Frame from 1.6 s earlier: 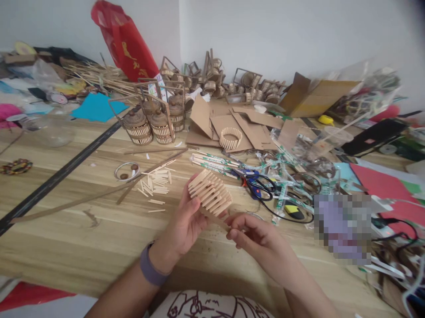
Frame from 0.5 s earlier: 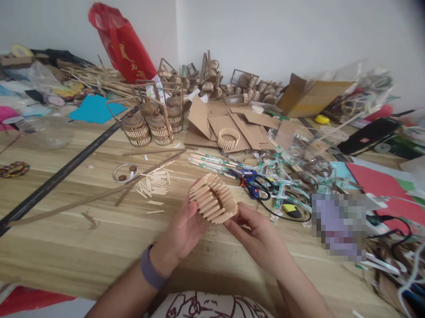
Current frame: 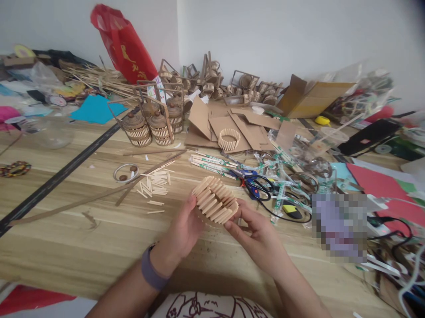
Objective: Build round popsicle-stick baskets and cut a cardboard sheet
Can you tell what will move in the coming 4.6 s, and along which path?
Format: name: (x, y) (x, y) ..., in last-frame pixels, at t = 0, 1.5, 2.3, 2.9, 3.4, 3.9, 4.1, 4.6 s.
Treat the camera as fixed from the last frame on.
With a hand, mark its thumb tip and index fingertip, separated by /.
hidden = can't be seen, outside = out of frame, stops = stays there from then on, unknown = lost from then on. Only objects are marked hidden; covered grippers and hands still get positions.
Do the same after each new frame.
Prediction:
round popsicle-stick basket: (215, 201) (212, 203) (208, 194) (212, 199) (214, 199) (216, 195) (216, 197) (213, 203)
left hand: (198, 192)/(212, 191) (220, 229)/(194, 180) (200, 209)/(195, 174) (204, 214)/(211, 179) (200, 212)/(203, 178) (217, 214)/(196, 181) (221, 220)/(195, 182) (220, 226)/(195, 183)
right hand: (225, 219)/(229, 229) (228, 222)/(221, 225) (232, 218)/(233, 224) (230, 215)/(231, 223) (229, 217)/(232, 225) (226, 214)/(227, 220) (226, 216)/(226, 223) (235, 222)/(221, 227)

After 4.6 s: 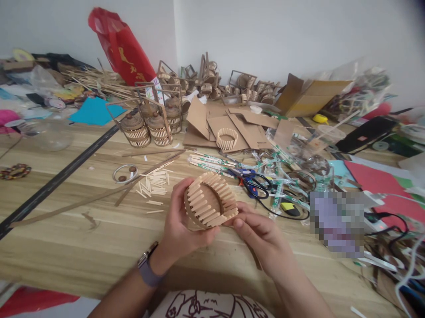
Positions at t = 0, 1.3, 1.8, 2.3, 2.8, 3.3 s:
round popsicle-stick basket: (211, 201) (195, 188) (204, 196) (211, 200) (208, 196) (200, 192)
left hand: (217, 223)/(192, 181) (191, 204)/(187, 177) (188, 207)/(197, 183) (188, 201)/(202, 186) (208, 226)/(191, 180) (197, 215)/(185, 180)
right hand: (231, 219)/(218, 224) (240, 217)/(240, 223) (231, 208)/(230, 214) (225, 215)/(227, 220) (223, 215)/(224, 221) (235, 218)/(219, 214)

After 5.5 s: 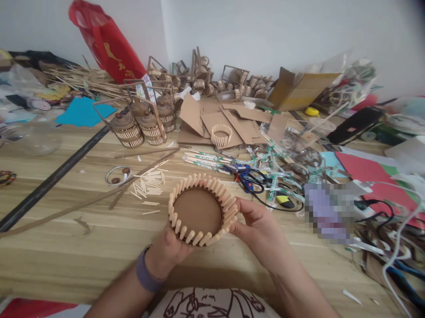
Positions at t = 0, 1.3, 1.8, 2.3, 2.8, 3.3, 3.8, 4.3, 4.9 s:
round popsicle-stick basket: (201, 210) (207, 209) (227, 218) (183, 180) (179, 177) stops
brown cardboard strip: hidden hidden hidden hidden hidden hidden (260, 149) (275, 135) (228, 191)
right hand: (215, 218)/(226, 224) (232, 211)/(229, 206) (241, 243)/(229, 204) (247, 233)/(248, 237) (239, 216)/(240, 221) (259, 184)/(257, 188) (255, 150)/(256, 145) (292, 119)/(288, 119) (242, 164)/(239, 165)

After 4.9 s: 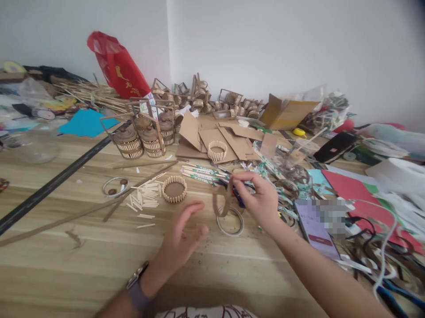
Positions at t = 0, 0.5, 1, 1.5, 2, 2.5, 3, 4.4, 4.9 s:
round popsicle-stick basket: (217, 151) (217, 151) (212, 154) (203, 238) (205, 245) (205, 245) (205, 245) (202, 218) (202, 218)
brown cardboard strip: (222, 205) (198, 233) (184, 241) (176, 238) (178, 249) (203, 204) (204, 225) (208, 232) (207, 233)
left hand: (205, 224)/(204, 209) (193, 207)/(195, 222) (181, 202)/(182, 225) (164, 192)/(169, 211) (178, 196)/(177, 217) (190, 212)/(189, 216) (176, 249)/(186, 235) (193, 234)/(194, 215) (190, 233)/(187, 234)
right hand: (236, 180)/(233, 180) (221, 168)/(219, 165) (215, 159)/(215, 161) (202, 252)/(204, 255) (237, 224)/(236, 228) (221, 210)/(212, 207) (235, 245)/(220, 228) (223, 230)/(221, 207) (219, 227)/(216, 227)

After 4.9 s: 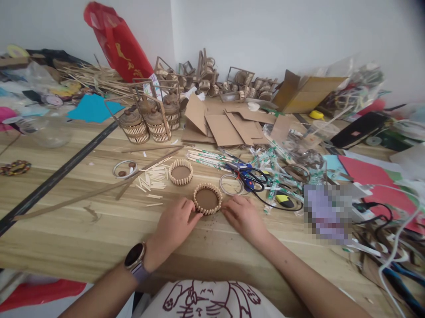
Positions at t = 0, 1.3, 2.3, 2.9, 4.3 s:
brown cardboard strip: (212, 213) (240, 220) (235, 237) (240, 232) (258, 229)
thin roll of white tape: (231, 184) (231, 184) (231, 184) (230, 182) (229, 225)
left hand: (197, 213)/(193, 213) (209, 223)/(207, 226) (199, 235)/(202, 241) (205, 239)/(205, 244) (208, 235)/(210, 234)
right hand: (225, 209)/(221, 208) (283, 214)/(276, 210) (267, 237)/(268, 239) (233, 190)/(232, 191) (225, 242)/(222, 244)

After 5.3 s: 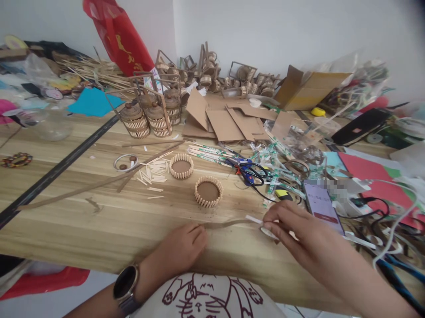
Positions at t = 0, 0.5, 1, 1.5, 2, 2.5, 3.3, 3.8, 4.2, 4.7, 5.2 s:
brown cardboard strip: (232, 222) (226, 226) (239, 236) (240, 239) (241, 240) (240, 240) (240, 241) (241, 242) (240, 242) (241, 238) (242, 233)
thin roll of white tape: (271, 231) (232, 250) (217, 243) (217, 243) (218, 243) (217, 242) (217, 243) (217, 243) (217, 243) (222, 243) (231, 243)
left hand: (203, 240)/(203, 242) (199, 247)/(201, 244) (195, 252)/(197, 252) (193, 252)/(194, 253) (194, 252)/(194, 253) (193, 250)/(194, 252) (193, 251)/(195, 251) (194, 250)/(196, 249) (196, 249)/(196, 248) (199, 243)/(198, 244) (200, 243)/(200, 246)
right hand: (265, 223)/(260, 229) (219, 229)/(225, 235) (207, 225)/(210, 231) (206, 226)/(208, 234) (207, 226)/(207, 232) (209, 225)/(208, 233) (209, 225)/(208, 234) (209, 226)/(209, 234) (208, 225)/(209, 234) (208, 223)/(211, 234) (212, 225)/(209, 237)

